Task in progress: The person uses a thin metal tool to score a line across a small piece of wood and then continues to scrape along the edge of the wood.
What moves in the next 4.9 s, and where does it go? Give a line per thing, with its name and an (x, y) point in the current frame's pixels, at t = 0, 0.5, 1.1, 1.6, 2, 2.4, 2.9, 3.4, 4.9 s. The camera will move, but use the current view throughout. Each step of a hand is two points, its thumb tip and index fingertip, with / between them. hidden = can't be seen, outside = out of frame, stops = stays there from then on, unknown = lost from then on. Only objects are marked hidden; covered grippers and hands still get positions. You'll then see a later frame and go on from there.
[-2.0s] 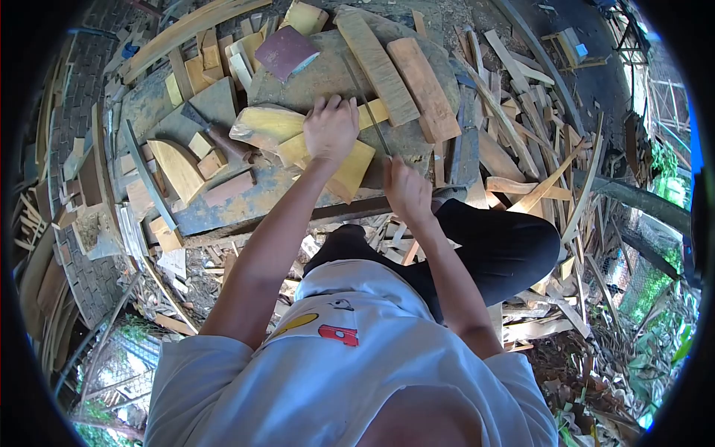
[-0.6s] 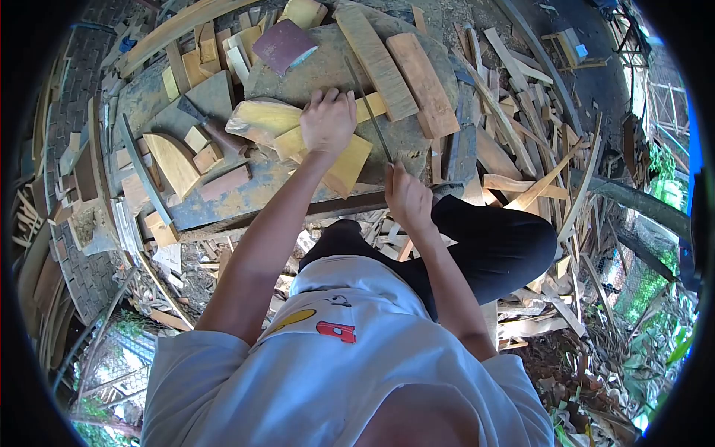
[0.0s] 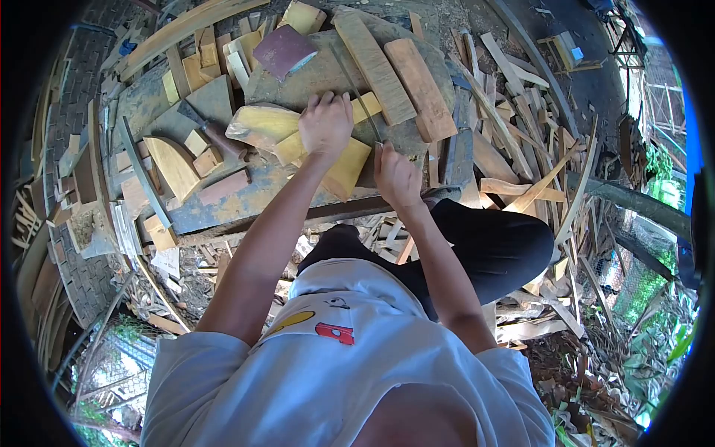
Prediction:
thin metal file: (357, 95) (355, 88) (361, 98) (365, 104) (355, 87) (353, 84) (354, 80) stops
right hand: (379, 151)/(387, 153) (376, 143)/(386, 141) (382, 159)/(392, 157) (383, 158)/(393, 164) (377, 142)/(386, 146) (377, 141)/(385, 149) (375, 135)/(383, 139) stops

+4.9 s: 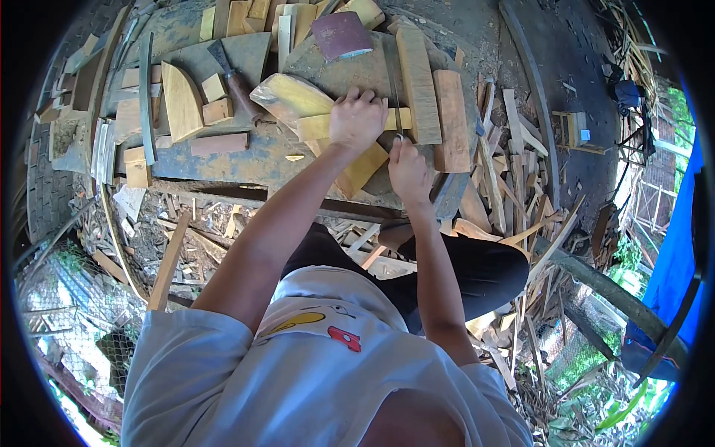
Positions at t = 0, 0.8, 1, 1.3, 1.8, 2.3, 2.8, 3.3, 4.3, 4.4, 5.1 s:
thin metal file: (394, 87) (398, 125) (394, 91) (397, 119) (398, 123) (398, 118) (397, 118) (397, 118) (397, 119) (396, 95) (398, 120)
right hand: (396, 145)/(401, 155) (399, 178)/(402, 185) (396, 146)/(402, 156) (398, 174)/(403, 179) (399, 175)/(403, 184) (399, 172)/(402, 177) (397, 172)/(400, 180) (398, 173)/(401, 180) (397, 174)/(402, 180) (396, 151)/(403, 160) (396, 176)/(400, 184)

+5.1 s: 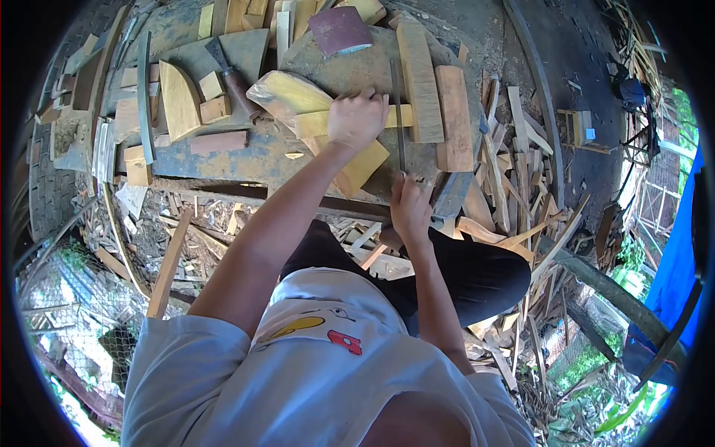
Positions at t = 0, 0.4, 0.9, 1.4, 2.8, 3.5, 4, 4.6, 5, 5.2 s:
thin metal file: (399, 117) (397, 93) (396, 89) (395, 91) (396, 90) (400, 127) (399, 128) (399, 115) (399, 130) (395, 89)
right hand: (397, 175)/(400, 183) (396, 153)/(403, 161) (397, 150)/(401, 157) (398, 149)/(402, 159) (398, 145)/(403, 155) (399, 184)/(402, 192) (398, 187)/(401, 193) (399, 174)/(402, 183) (398, 190)/(403, 194) (395, 147)/(402, 150)

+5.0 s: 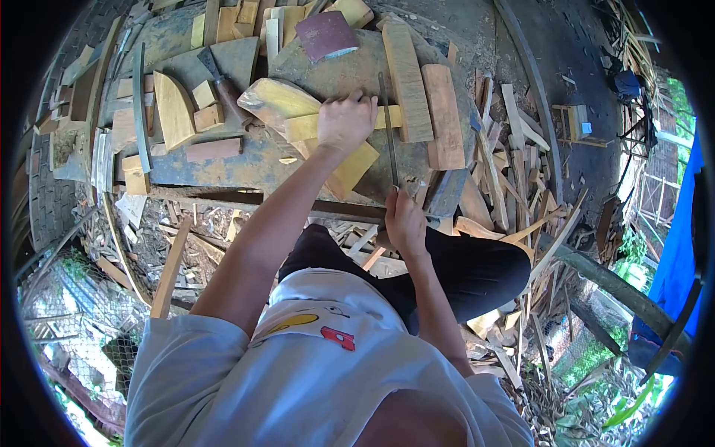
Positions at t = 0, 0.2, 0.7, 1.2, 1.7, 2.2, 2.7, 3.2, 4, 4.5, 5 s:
thin metal file: (389, 131) (383, 90) (382, 91) (383, 87) (383, 85) (383, 89) (381, 90) (382, 88) (388, 121) (387, 118) (387, 111)
right hand: (390, 191)/(395, 194) (384, 148)/(392, 151) (387, 145)/(393, 153) (387, 142)/(392, 151) (386, 141)/(392, 149) (387, 144)/(393, 153) (385, 147)/(392, 156) (385, 142)/(390, 153) (388, 179)/(392, 187) (387, 175)/(392, 184) (388, 169)/(393, 178)

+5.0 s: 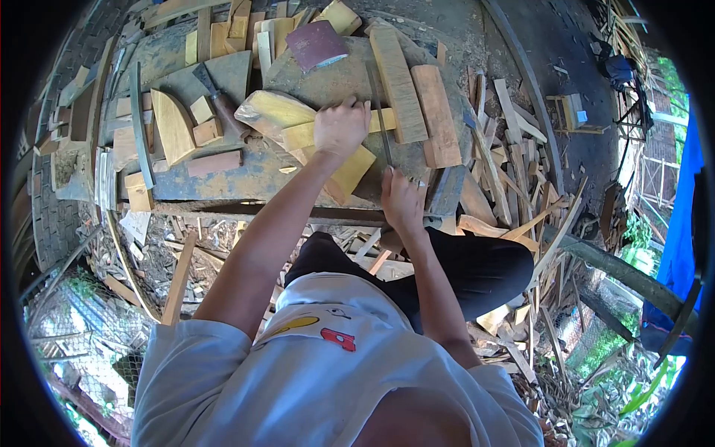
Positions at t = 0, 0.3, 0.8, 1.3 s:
thin metal file: (380, 114) (379, 95) (383, 141) (382, 154)
left hand: (368, 106)/(355, 118) (367, 105)/(354, 116) (360, 120)/(347, 131) (362, 126)/(347, 137)
right hand: (386, 171)/(391, 179) (388, 142)/(391, 151) (380, 170)/(384, 176) (384, 185)/(386, 191)

